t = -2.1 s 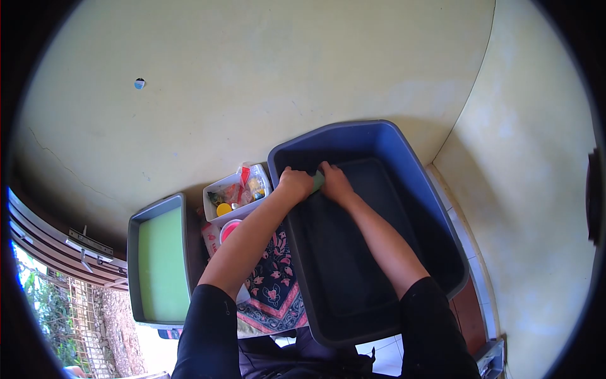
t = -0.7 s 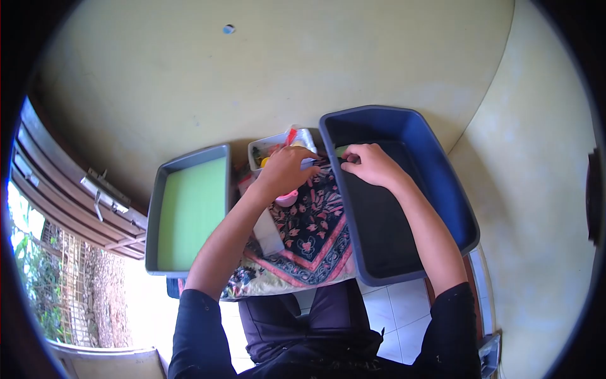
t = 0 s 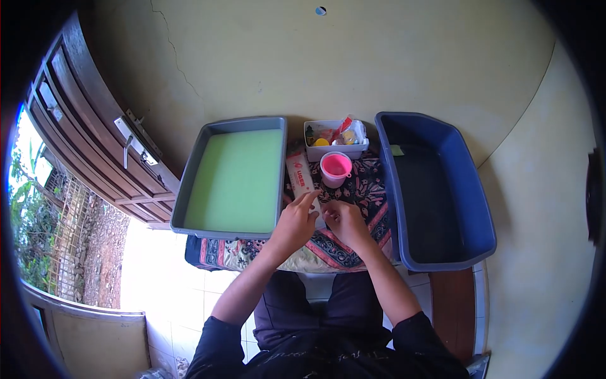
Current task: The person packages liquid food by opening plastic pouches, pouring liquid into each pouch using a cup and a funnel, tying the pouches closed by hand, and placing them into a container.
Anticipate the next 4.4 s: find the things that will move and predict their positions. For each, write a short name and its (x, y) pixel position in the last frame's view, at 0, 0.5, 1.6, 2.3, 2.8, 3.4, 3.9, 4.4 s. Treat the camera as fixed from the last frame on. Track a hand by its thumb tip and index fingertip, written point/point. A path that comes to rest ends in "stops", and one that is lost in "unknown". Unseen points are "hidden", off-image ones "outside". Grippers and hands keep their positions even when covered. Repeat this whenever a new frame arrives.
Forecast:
clear plastic pouch: hidden hidden hidden (321, 209) (334, 191) (316, 222) (321, 220) (320, 216)
left hand: (314, 214)/(319, 194) (306, 228)/(302, 207) (306, 219)/(309, 206) (313, 219)/(314, 210) (320, 216)/(317, 209) (304, 194)/(314, 195) (321, 210)/(322, 210) (314, 198)/(318, 199)
right hand: (326, 217)/(325, 211) (320, 226)/(316, 219) (320, 221)/(318, 217) (315, 213)/(321, 208) (363, 184)/(355, 181) (327, 264)/(329, 259) (334, 214)/(335, 209) (333, 197)/(332, 194)

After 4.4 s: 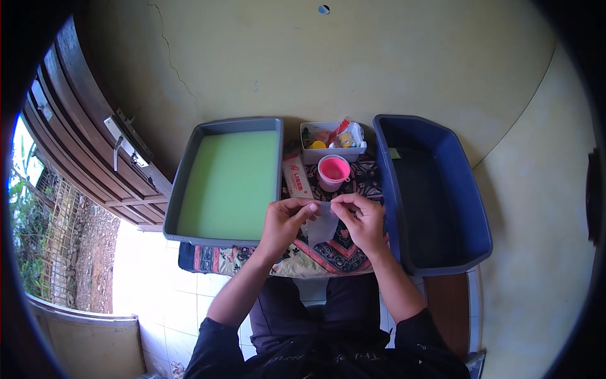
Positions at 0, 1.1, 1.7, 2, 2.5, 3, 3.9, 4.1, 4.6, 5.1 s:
clear plastic pouch: (322, 224) (308, 216) (306, 220) (308, 219) (311, 220) (314, 225) (303, 223) (306, 223) (314, 228) (319, 224)
pink funnel: (333, 170) (347, 154) (340, 175) (343, 177) (333, 182) (319, 185) (291, 181) (296, 186) (319, 186) (326, 180)
translucent plastic cup: (331, 184) (331, 184) (331, 184) (331, 184) (331, 184) (331, 184) (334, 171) (336, 157) (336, 136) (333, 134)
left hand: (316, 206)/(319, 206) (306, 196)/(304, 196) (308, 202)/(306, 196) (308, 206)/(306, 199) (312, 204)/(311, 199) (320, 211)/(316, 198) (298, 205)/(296, 191) (301, 209)/(299, 197) (319, 210)/(317, 200) (325, 205)/(322, 195)
right hand: (336, 204)/(334, 202) (355, 168)/(353, 165) (367, 181)/(360, 178) (369, 181)/(361, 179) (350, 194)/(347, 190) (338, 199)/(334, 193) (345, 175)/(341, 180) (347, 167)/(343, 174) (354, 148)/(354, 164) (355, 148)/(362, 165)

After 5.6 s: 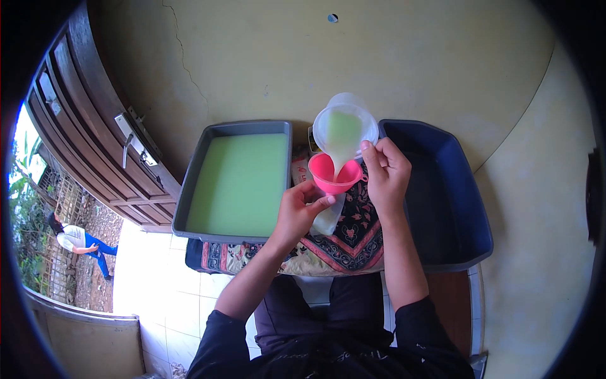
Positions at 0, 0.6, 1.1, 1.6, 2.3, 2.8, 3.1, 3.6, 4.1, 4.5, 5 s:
clear plastic pouch: (328, 217) (328, 217) (327, 218) (324, 217) (319, 213) (311, 205) (316, 208) (330, 207) (327, 211) (330, 212) (341, 214)
pink funnel: (335, 174) (335, 175) (334, 175) (332, 174) (322, 169) (308, 163) (317, 165) (357, 153) (344, 171) stops
translucent plastic cup: (346, 127) (345, 127) (342, 130) (337, 129) (357, 136) (342, 175) (347, 183) stops
left hand: (335, 197)/(332, 185) (335, 198)/(331, 186) (334, 199)/(332, 186) (332, 198)/(329, 186) (324, 193)/(321, 181) (314, 187)/(309, 174) (322, 189)/(318, 177) (330, 188)/(328, 182) (329, 193)/(328, 191) (337, 196)/(335, 192) (327, 200)/(347, 208)
right hand: (365, 142)/(374, 162) (364, 140)/(373, 162) (362, 142)/(371, 164) (359, 147)/(367, 161) (376, 144)/(373, 159) (352, 174)/(350, 184) (362, 176)/(379, 163) (362, 169)/(367, 161) (343, 176)/(353, 161) (328, 216)/(336, 192) (345, 196)/(345, 198)

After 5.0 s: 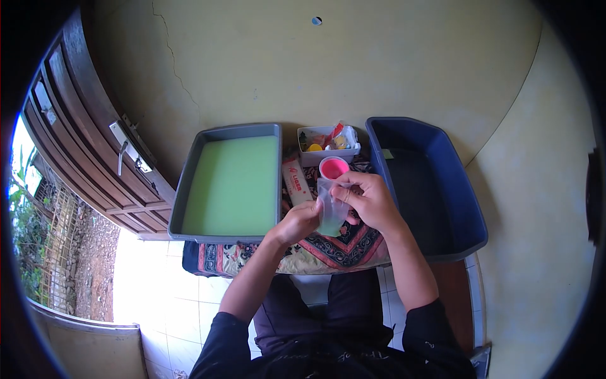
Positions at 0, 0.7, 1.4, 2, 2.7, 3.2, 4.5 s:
clear plastic pouch: (330, 208) (319, 221) (326, 228) (330, 208) stops
left hand: (317, 195)/(337, 203) (331, 197)/(335, 212) (338, 207)/(343, 215) (338, 203)/(333, 209) (334, 204)/(336, 199) (334, 206)/(332, 200) (337, 194)/(333, 191)
right hand: (333, 189)/(332, 192) (344, 199)/(329, 183) (341, 214)/(347, 212) (352, 185)/(358, 202) (333, 193)/(341, 193) (334, 189)/(339, 194) (340, 194)/(346, 191)

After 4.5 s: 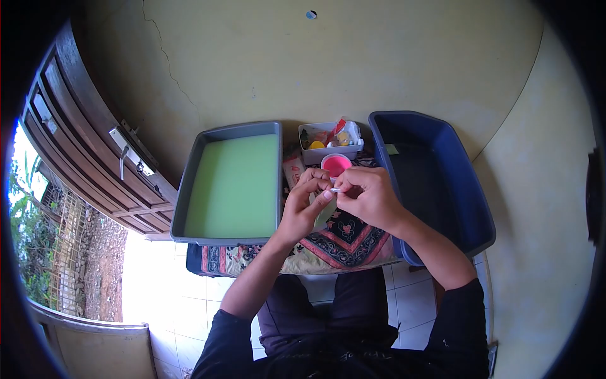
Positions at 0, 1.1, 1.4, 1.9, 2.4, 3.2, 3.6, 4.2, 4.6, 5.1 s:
clear plastic pouch: (325, 212) (335, 205) (335, 209) (325, 210) (320, 221) (320, 218) (322, 218) (322, 220) (327, 229) (327, 233)
left hand: (335, 196)/(332, 193) (336, 184)/(331, 175) (338, 179)/(336, 168) (326, 177)/(324, 173) (327, 190)/(325, 183) (334, 195)/(327, 184) (334, 184)/(327, 176) (329, 187)/(335, 191) (337, 201)/(347, 208) (341, 234)/(343, 228)
right hand: (338, 195)/(344, 192) (344, 182)/(342, 168) (349, 176)/(346, 158) (340, 179)/(330, 171) (338, 191)/(336, 189) (345, 174)/(347, 176) (333, 173)/(334, 179) (328, 180)/(324, 178) (337, 194)/(343, 193) (338, 226)/(353, 230)

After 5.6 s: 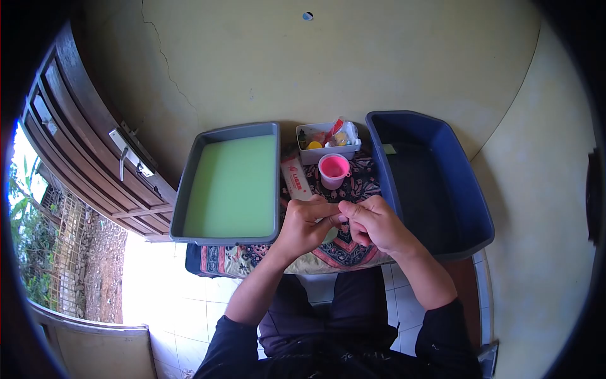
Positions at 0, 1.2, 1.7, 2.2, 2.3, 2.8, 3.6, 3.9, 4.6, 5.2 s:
clear plastic pouch: (329, 233) (333, 203) (338, 195) (363, 183) (369, 180) (402, 156) (397, 150) (396, 154) (398, 151) (401, 149)
left hand: (340, 218)/(342, 211) (319, 191)/(323, 185) (324, 184)/(321, 180) (338, 174)/(343, 176) (345, 172)/(348, 174) (384, 156)/(381, 154) (382, 145)/(380, 144) (382, 152)/(378, 150) (393, 151)/(385, 145) (391, 162)/(388, 153)
right hand: (343, 200)/(359, 236) (337, 208)/(337, 200) (347, 197)/(341, 190) (377, 184)/(375, 172) (384, 181)/(381, 170) (414, 156)/(408, 150) (399, 156)/(393, 154) (395, 159)/(397, 150) (400, 154)/(402, 151) (399, 166)/(404, 166)

